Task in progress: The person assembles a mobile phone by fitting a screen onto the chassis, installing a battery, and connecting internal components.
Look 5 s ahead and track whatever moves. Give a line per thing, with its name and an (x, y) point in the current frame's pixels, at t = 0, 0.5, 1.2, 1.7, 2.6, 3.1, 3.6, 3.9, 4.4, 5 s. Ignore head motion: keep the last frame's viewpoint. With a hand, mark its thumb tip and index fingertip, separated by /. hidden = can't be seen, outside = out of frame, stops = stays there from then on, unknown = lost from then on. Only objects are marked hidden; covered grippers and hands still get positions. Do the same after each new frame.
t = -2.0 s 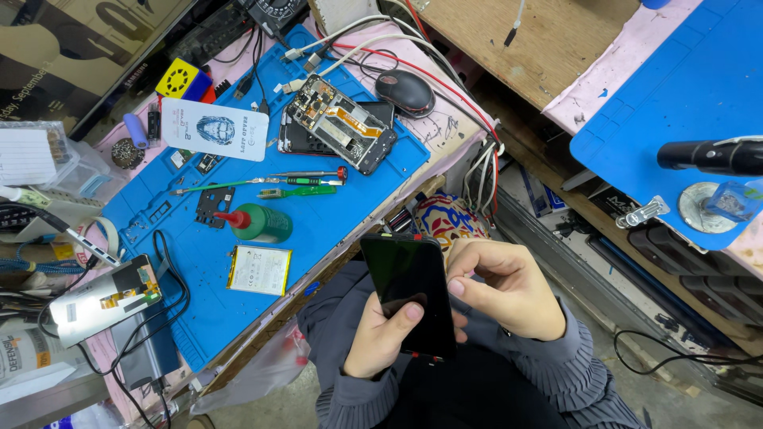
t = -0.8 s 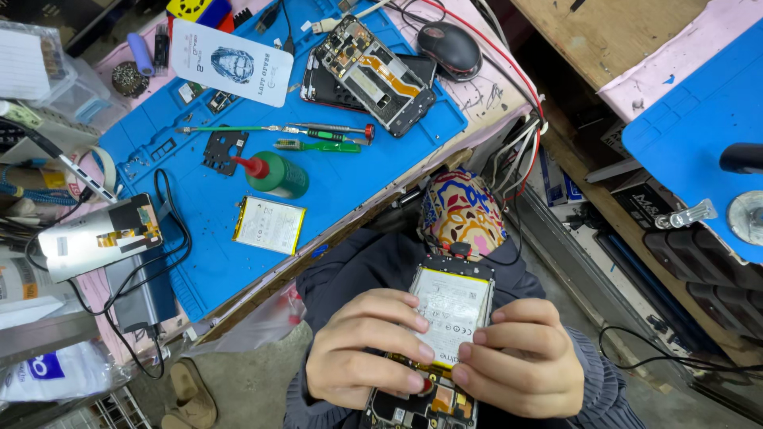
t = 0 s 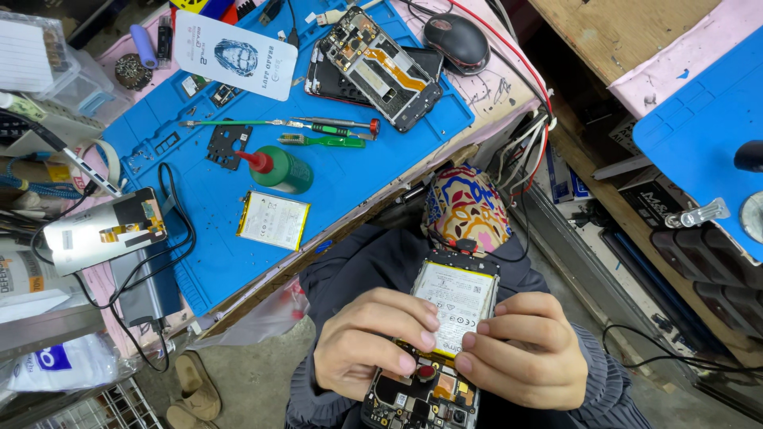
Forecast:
black smartphone with open back: (439, 343) (441, 342) (440, 339) (436, 342) (422, 269) (417, 259) (425, 267) (428, 271) (428, 272) (426, 262)
left hand: (424, 382)/(407, 355) (414, 378)/(408, 359) (423, 377)/(412, 351) (427, 375)/(422, 354) (435, 284)/(431, 272) (403, 249)/(404, 238) (408, 251)/(417, 233) (412, 252)/(419, 236) (416, 255)/(421, 237) (416, 243)/(417, 225)
right hand: (469, 356)/(462, 355) (467, 353)/(465, 354) (466, 354)/(467, 354) (465, 360)/(458, 356) (446, 285)/(450, 267) (466, 251)/(462, 240) (455, 259)/(453, 258) (454, 258)/(452, 257) (455, 263)/(454, 263) (452, 242)/(454, 244)

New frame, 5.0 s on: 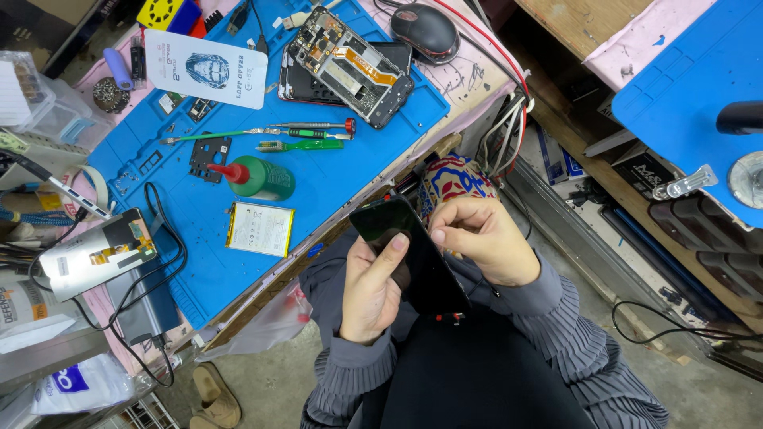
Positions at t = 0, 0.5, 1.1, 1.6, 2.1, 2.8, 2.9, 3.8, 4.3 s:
black smartphone with open back: (411, 256) (388, 237) (369, 233) (357, 231) (362, 232) (355, 230) (356, 231) (401, 277) (408, 276)
left hand: (399, 239)/(400, 220) (375, 226)/(368, 206) (345, 225)/(335, 204) (330, 223)/(319, 201) (338, 224)/(324, 200) (323, 226)/(316, 205) (324, 226)/(316, 205) (394, 281)/(394, 269) (404, 275)/(409, 262)
right hand: (436, 235)/(438, 236) (410, 246)/(423, 219) (450, 207)/(449, 192) (447, 327)/(439, 321) (416, 414)/(398, 412) (440, 246)/(443, 212) (436, 256)/(438, 222) (432, 278)/(430, 277) (438, 275)/(440, 276)

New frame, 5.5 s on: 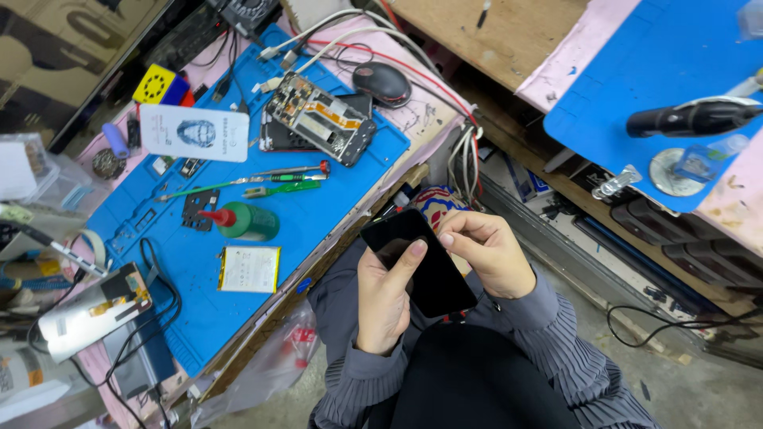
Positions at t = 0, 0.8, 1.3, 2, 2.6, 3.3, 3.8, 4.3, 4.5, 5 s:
black smartphone with open back: (420, 263) (441, 257) (439, 256) (442, 258) (443, 262) (441, 264) (440, 263) (438, 264) (437, 265) (416, 271)
left hand: (419, 245)/(414, 231) (443, 238)/(441, 222) (440, 238)/(436, 222) (444, 241)/(440, 225) (445, 244)/(444, 231) (443, 245)/(441, 229) (441, 245)/(439, 227) (437, 246)/(436, 230) (435, 246)/(434, 231) (412, 251)/(411, 238)
right hand: (446, 239)/(443, 242) (471, 231)/(468, 234) (468, 230)/(464, 234) (472, 234)/(469, 237) (473, 240)/(470, 245) (473, 240)/(470, 245) (471, 239)/(468, 244) (468, 240)/(464, 242) (466, 239)/(461, 241) (443, 241)/(440, 245)

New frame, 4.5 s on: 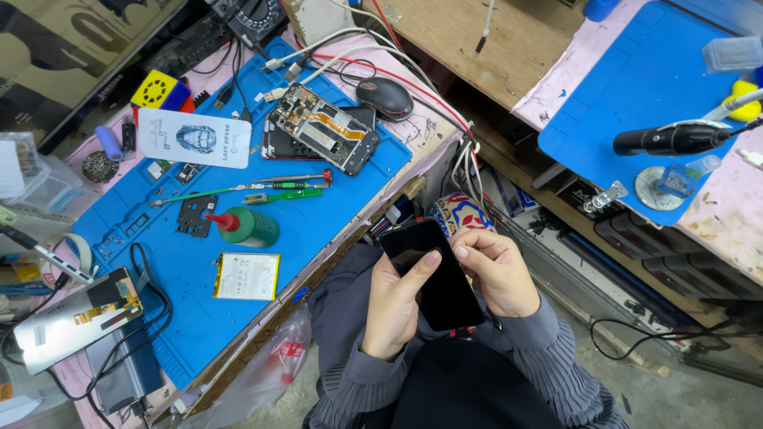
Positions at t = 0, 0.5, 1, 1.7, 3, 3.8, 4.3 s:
black smartphone with open back: (433, 275) (412, 281) (399, 284) (401, 276) (393, 274) (390, 280) (392, 282)
left hand: (432, 256)/(430, 242) (410, 261)/(408, 249) (395, 266)/(392, 249) (396, 256)/(396, 243) (385, 254)/(383, 241) (381, 260)/(381, 250) (385, 264)/(384, 252)
right hand: (460, 251)/(455, 253) (439, 252)/(436, 256) (424, 253)/(421, 256) (425, 248)/(423, 252) (412, 246)/(414, 250) (408, 248)/(410, 254) (415, 251)/(417, 257)

